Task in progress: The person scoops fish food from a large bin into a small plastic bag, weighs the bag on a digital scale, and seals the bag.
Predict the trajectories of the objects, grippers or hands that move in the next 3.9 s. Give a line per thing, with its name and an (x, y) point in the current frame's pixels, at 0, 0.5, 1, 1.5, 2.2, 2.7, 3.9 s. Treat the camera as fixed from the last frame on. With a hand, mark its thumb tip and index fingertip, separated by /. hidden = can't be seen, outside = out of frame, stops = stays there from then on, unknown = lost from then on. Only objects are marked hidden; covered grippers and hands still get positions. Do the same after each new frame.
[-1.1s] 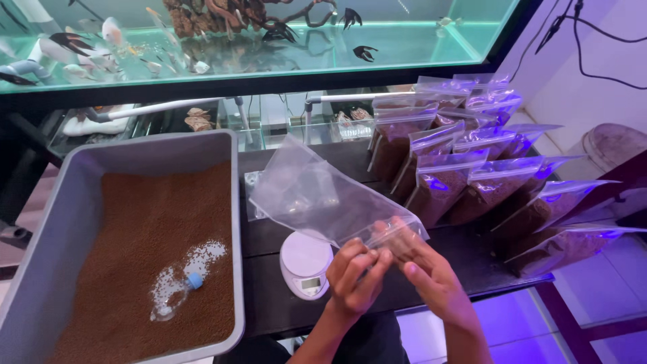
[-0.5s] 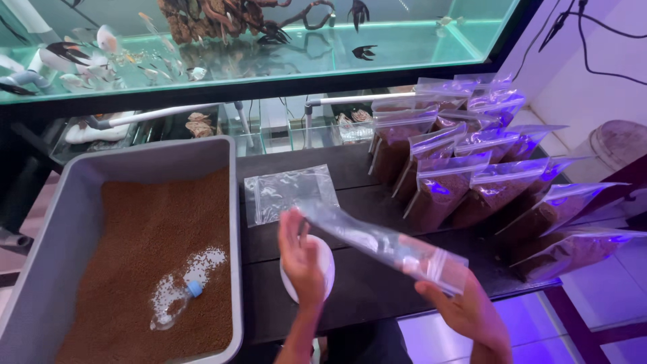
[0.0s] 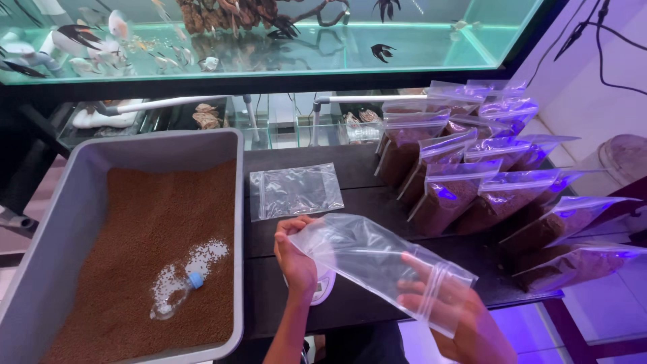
clear plastic zip bag: (379, 265) (386, 249) (387, 246) (350, 248) (375, 230) (373, 244) (294, 236)
left hand: (277, 237)/(302, 228) (303, 225)/(304, 225) (294, 243)/(294, 239) (270, 199)/(290, 203) (302, 224)/(305, 216) (370, 296)/(351, 225) (297, 323)/(252, 194)
right hand: (424, 308)/(401, 304) (396, 324)/(395, 298) (434, 300)/(420, 292) (386, 298)/(372, 287) (400, 291)/(421, 233) (420, 289)/(382, 272) (309, 274)/(301, 227)

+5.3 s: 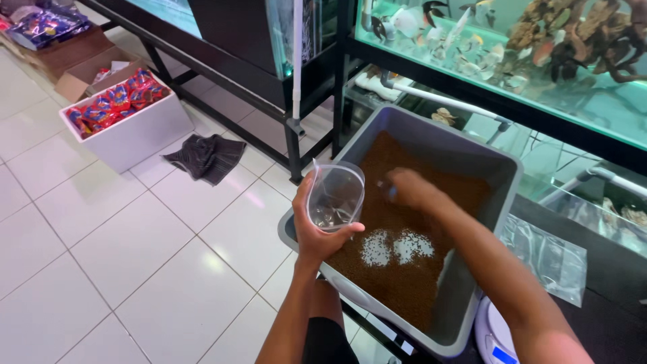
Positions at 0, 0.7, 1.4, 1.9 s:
clear plastic zip bag: (335, 199) (373, 206) (372, 207) (359, 195)
clear bottle scoop with blue cap: (387, 188) (417, 239) (409, 188) (394, 224)
left hand: (367, 231)/(305, 179) (385, 253)/(362, 179) (387, 244)/(365, 176) (376, 222)/(344, 165)
right hand: (388, 200)/(388, 187) (423, 241)/(417, 237) (434, 207)/(420, 185) (409, 234)/(397, 219)

